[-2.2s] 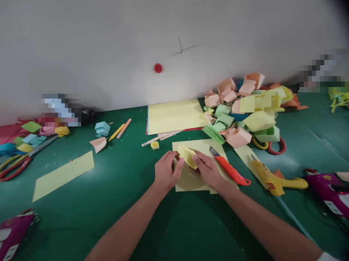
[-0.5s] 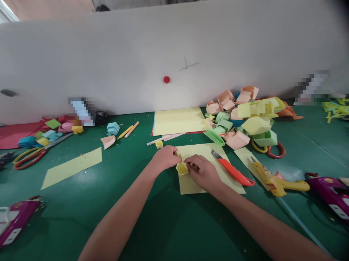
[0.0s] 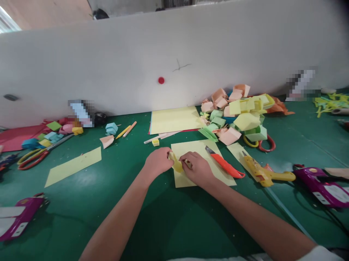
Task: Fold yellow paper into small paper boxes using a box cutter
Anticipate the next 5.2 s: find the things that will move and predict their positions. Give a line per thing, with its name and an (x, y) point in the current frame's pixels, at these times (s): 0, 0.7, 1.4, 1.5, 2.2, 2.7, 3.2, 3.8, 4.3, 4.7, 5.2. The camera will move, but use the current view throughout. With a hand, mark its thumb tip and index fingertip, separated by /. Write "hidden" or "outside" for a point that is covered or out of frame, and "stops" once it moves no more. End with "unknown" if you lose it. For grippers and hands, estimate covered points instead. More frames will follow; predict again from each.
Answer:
larger yellow folded paper box: (176, 162) (176, 163) (179, 162) (180, 162) (183, 162) (186, 159) stops
left hand: (170, 162)/(172, 160) (173, 163)/(175, 162) (178, 162)/(181, 161) (178, 162)/(182, 161) (180, 161)/(184, 157) (182, 159)/(182, 156) (182, 159)/(181, 161) (184, 160)/(185, 161) (181, 159)/(181, 160) (183, 159)/(184, 162) (183, 159)/(183, 157)
right hand: (185, 163)/(180, 163) (184, 164)/(181, 164) (185, 162)/(184, 159) (185, 162)/(184, 158) (186, 161)/(183, 155) (189, 159)/(186, 152) (190, 155)/(189, 155) (190, 158)/(187, 157) (191, 157)/(189, 156) (191, 158)/(188, 158) (192, 161)/(187, 158)

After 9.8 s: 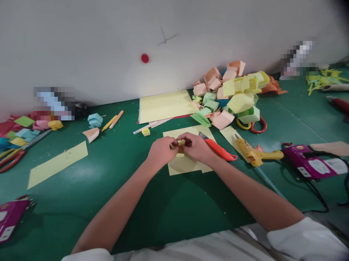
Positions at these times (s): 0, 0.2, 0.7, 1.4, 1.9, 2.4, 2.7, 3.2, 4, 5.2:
left hand: (177, 147)/(177, 148) (176, 147)/(177, 149) (175, 148)/(174, 152) (175, 147)/(177, 149) (173, 150)/(178, 150) (177, 153)/(179, 153) (179, 154)/(179, 154) (178, 145)/(181, 147) (173, 146)/(178, 146) (173, 147)/(179, 148)
right hand: (184, 148)/(177, 142) (184, 149)/(178, 141) (185, 149)/(178, 144) (184, 148)/(182, 146) (185, 151)/(181, 150) (186, 152)/(182, 153) (186, 153)/(183, 152) (184, 143)/(181, 144) (182, 147)/(177, 140) (182, 151)/(175, 141)

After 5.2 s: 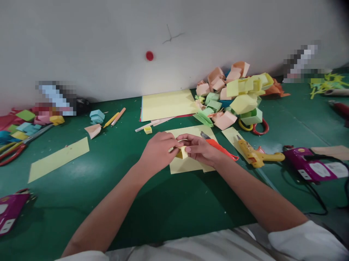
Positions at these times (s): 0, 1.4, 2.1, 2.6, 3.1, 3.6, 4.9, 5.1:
larger yellow folded paper box: (182, 152) (182, 148) (176, 147) (174, 153) (172, 156) (173, 151) (176, 148) (177, 148)
smaller yellow paper box: (148, 130) (148, 130) (148, 130) (148, 130) (148, 130) (148, 130) (169, 150) (168, 150)
left hand: (175, 145)/(182, 147) (177, 144)/(177, 142) (174, 142)/(175, 140) (174, 159)/(176, 149) (171, 162)/(172, 151) (150, 136)/(144, 125) (171, 154)/(174, 145) (170, 153)/(173, 145)
right hand: (184, 150)/(178, 139) (188, 150)/(180, 134) (180, 151)/(177, 142) (178, 159)/(178, 149) (177, 161)/(175, 153) (178, 155)/(176, 146) (179, 153)/(179, 145) (180, 153)/(181, 143)

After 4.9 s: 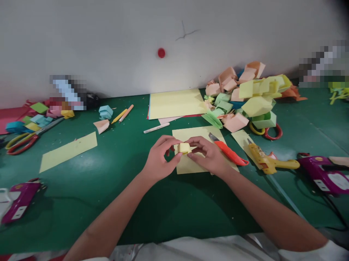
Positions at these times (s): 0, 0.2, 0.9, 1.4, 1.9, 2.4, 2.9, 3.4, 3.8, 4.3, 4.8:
smaller yellow paper box: (177, 149) (177, 149) (182, 150) (182, 149) (182, 148) (170, 146) (167, 148) (164, 147) (165, 147) (165, 149) (153, 143)
left hand: (180, 153)/(183, 144) (179, 152)/(182, 144) (180, 152)/(185, 145) (182, 153)/(183, 146) (181, 152)/(182, 146) (168, 149)/(168, 139) (166, 152)/(166, 143) (163, 151)/(162, 145) (164, 151)/(165, 151) (165, 152)/(164, 154) (153, 145)/(153, 145)
right hand: (188, 153)/(188, 144) (189, 152)/(190, 143) (191, 150)/(191, 143) (189, 150)/(190, 144) (189, 151)/(189, 144) (192, 154)/(188, 139) (187, 158)/(184, 152) (186, 157)/(185, 157) (188, 153)/(185, 154) stops

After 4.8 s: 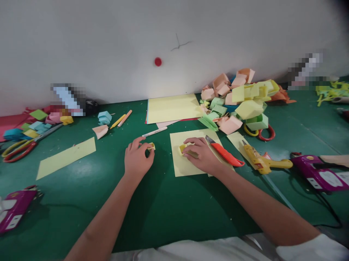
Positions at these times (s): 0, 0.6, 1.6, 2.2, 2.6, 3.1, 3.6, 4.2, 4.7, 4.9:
larger yellow folded paper box: (183, 149) (192, 142) (192, 143) (192, 143) (192, 143) (192, 143) (184, 156) (160, 152) (151, 153) (151, 153)
orange-red box cutter: (224, 153) (224, 153) hidden (222, 152) (221, 151) (222, 149) (217, 151) (217, 151) (187, 165) (181, 163)
left hand: (151, 149)/(152, 149) (169, 161)/(172, 154) (200, 208)/(203, 208) (189, 180)/(189, 175) (178, 172)/(181, 156) (185, 177)/(189, 164) (182, 160)/(182, 160) (162, 157)/(159, 152) (153, 162)/(153, 157) (159, 171)/(163, 168)
right hand: (186, 154)/(184, 154) (195, 146)/(192, 145) (208, 152)/(202, 144) (224, 158)/(218, 151) (230, 154)/(225, 149) (230, 152)/(226, 151) (221, 158)/(214, 156) (220, 156)/(213, 145) (196, 168)/(183, 161) (191, 168)/(178, 161)

